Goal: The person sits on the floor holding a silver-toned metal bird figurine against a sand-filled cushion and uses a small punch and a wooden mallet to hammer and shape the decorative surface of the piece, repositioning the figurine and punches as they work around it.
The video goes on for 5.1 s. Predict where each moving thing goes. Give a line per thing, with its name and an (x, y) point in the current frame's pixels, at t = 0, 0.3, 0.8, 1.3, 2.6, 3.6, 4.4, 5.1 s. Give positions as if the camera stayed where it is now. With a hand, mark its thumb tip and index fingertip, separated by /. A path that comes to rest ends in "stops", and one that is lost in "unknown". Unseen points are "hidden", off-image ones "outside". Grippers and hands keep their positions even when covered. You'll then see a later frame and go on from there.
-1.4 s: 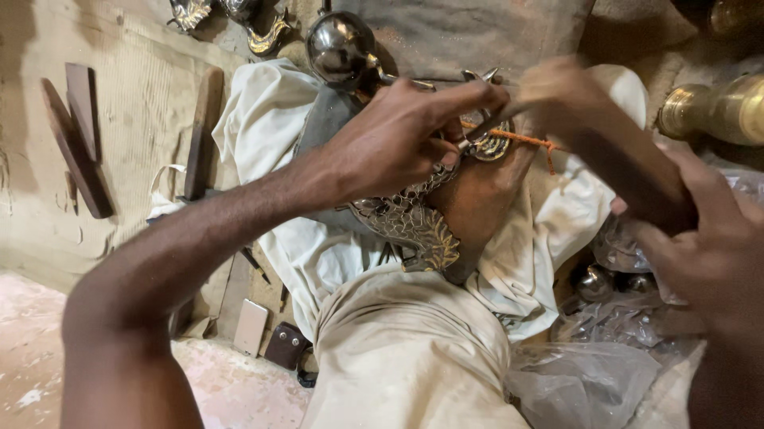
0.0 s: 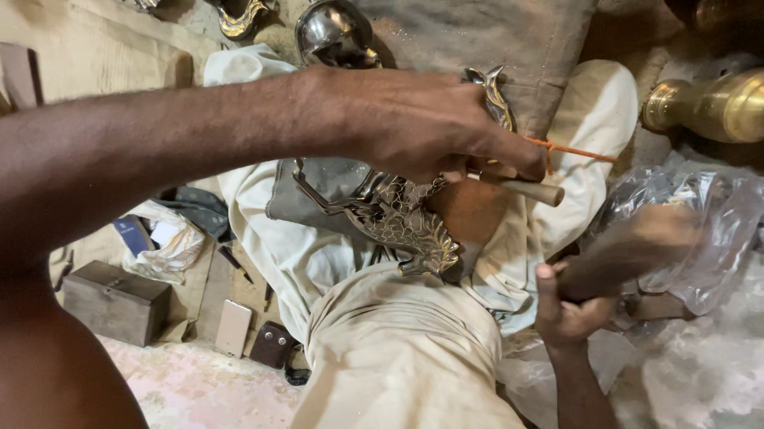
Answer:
wooden mallet stick: (621, 254) (652, 276) (680, 263) (622, 83) (681, 149) (590, 263) (692, 258) (606, 56)
small metal punch: (519, 186) (509, 203) (512, 197) (474, 100) (497, 138) (497, 186) (478, 168) (449, 82)
left hand: (476, 179)/(523, 175) (462, 181)/(507, 179) (466, 170)/(505, 179) (430, 137)/(466, 82) (459, 145)/(507, 123) (453, 180)/(497, 182) (435, 156)/(487, 157) (424, 129)/(442, 66)
right hand: (539, 265)/(584, 255) (573, 264)/(634, 254) (578, 252)/(609, 244) (658, 158)/(681, 86) (595, 223)/(639, 210) (528, 278)/(580, 268) (587, 258)/(630, 252) (654, 155)/(676, 57)

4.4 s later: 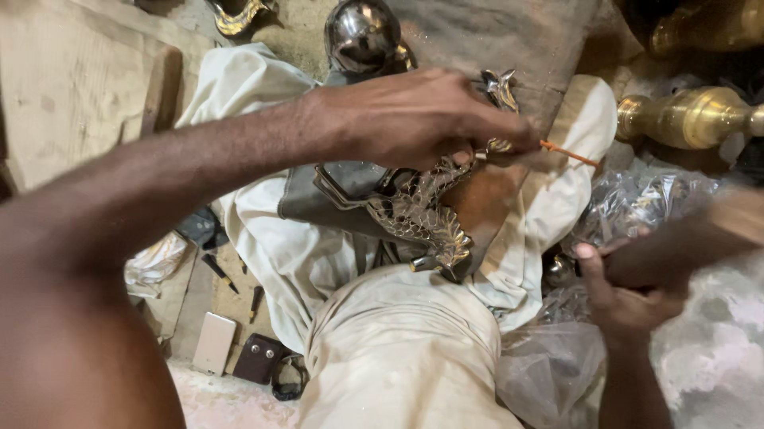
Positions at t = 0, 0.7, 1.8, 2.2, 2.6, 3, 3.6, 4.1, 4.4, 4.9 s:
engraved metal horse figurine: (420, 197) (420, 197) (420, 197) (420, 197) (420, 197) (420, 197) (394, 183) (393, 246) (406, 208) (397, 217)
wooden mallet stick: (686, 244) (625, 77) (575, 235) (506, 259) (478, 232) outside (582, 145) stops
small metal punch: (513, 157) (481, 76) (267, 171) (307, 168) (302, 115) (318, 230) (405, 250) (398, 295) (313, 288) (336, 333)
orange cord: (552, 147) (552, 147) (552, 147) (552, 147) (552, 147) (552, 147) (552, 147) (390, 74) (416, 75) (459, 77)
left hand: (468, 147)/(524, 146) (452, 122)/(477, 61) (311, 203)/(292, 169) (335, 196)/(339, 169) (328, 145)/(335, 117) (330, 254)/(345, 239) (402, 273)/(377, 258) (374, 305)/(355, 293) (372, 314)/(333, 268) (396, 330)/(371, 327)
right hand: (590, 250)/(630, 242) (656, 150)/(677, 63) (507, 269)/(525, 238) (458, 275)/(481, 216) (444, 245)/(464, 195) outside (511, 190)/(537, 138) (387, 13)/outside (269, 56)/(281, 8) (397, 25)/(400, 42)

